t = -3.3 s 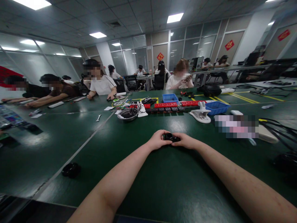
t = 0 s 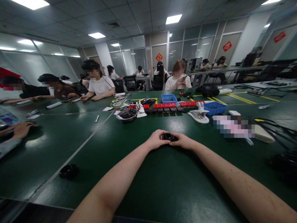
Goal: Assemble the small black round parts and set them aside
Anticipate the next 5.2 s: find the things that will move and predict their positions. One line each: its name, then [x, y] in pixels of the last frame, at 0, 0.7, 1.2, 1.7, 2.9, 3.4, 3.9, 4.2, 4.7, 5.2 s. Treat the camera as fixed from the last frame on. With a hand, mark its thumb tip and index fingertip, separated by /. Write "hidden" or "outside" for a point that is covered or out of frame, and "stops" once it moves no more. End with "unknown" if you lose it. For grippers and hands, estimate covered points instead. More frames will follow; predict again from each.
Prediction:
black round threaded body: [166, 136] [166, 136] [166, 137] [166, 137] [165, 137] [164, 140] [162, 135] [161, 134] [159, 136] [110, 162]
black ring nut: [173, 138] [173, 139] [174, 139] [174, 139] [173, 138] [168, 137] [176, 129] [174, 135] stops
left hand: [170, 142]/[169, 134] [171, 142]/[168, 134] [170, 144]/[169, 135] [171, 144]/[169, 135] [170, 143]/[169, 134] [172, 147]/[167, 140] [166, 139]/[162, 135] [166, 138]/[161, 131] [164, 141]/[160, 136] [112, 169]/[115, 158]
right hand: [170, 145]/[167, 138] [169, 146]/[166, 136] [172, 146]/[166, 139] [171, 145]/[168, 139] [170, 142]/[166, 134] [166, 141]/[167, 134] [174, 131]/[176, 128] [171, 139]/[173, 129] [171, 133]/[174, 124] [171, 135]/[173, 127]

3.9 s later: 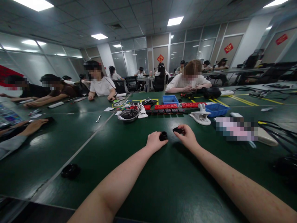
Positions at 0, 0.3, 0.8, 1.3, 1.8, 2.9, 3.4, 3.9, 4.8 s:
black round threaded body: [163, 136] [162, 135] [160, 137] [112, 162] [90, 171] [87, 175] stops
black ring nut: [178, 130] [175, 136] [176, 136] [175, 136] [174, 137] [174, 138] [173, 139] [134, 150] [73, 171]
left hand: [168, 141]/[163, 136] [168, 139]/[162, 132] [165, 142]/[161, 137] [113, 169]/[117, 159] [88, 180]/[96, 168] [174, 155]/[170, 140] [180, 145]/[177, 136] [138, 159]/[138, 148] [73, 174]/[72, 161]
right hand: [176, 133]/[177, 129] [173, 141]/[174, 130] [173, 135]/[176, 126] [173, 136]/[174, 128] [171, 140]/[173, 131] [172, 140]/[171, 133] [180, 130]/[178, 127] [178, 132]/[176, 128] [175, 133]/[177, 126]

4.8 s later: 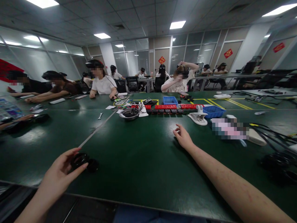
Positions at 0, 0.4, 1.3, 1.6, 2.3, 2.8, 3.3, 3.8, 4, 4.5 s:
black ring nut: [79, 160] [84, 162] [89, 164] [91, 162] stops
black round fitting with ring nut: [280, 159] [280, 159] [280, 159] [280, 159] [278, 159] [262, 159] [181, 140] [169, 137] stops
left hand: [83, 160]/[81, 150] [88, 165]/[85, 156] [97, 163]/[91, 151] [139, 164]/[139, 151] [172, 148]/[166, 137] unknown
right hand: [174, 131]/[176, 125] [174, 131]/[177, 124] [175, 132]/[176, 125] [178, 126]/[178, 120] [277, 157]/[274, 151] [262, 157]/[259, 153] [180, 141]/[180, 135] [170, 141]/[168, 129] [170, 142]/[165, 133] [167, 142]/[167, 137]

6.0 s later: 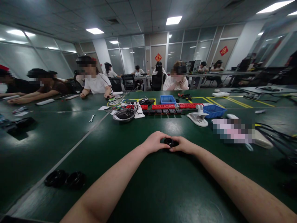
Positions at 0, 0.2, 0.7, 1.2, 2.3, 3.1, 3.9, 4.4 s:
left hand: [170, 148]/[172, 139] [171, 149]/[169, 139] [172, 146]/[166, 139] [172, 149]/[172, 138] [172, 145]/[166, 138] [171, 150]/[172, 140] [172, 148]/[169, 139] [171, 151]/[172, 141]

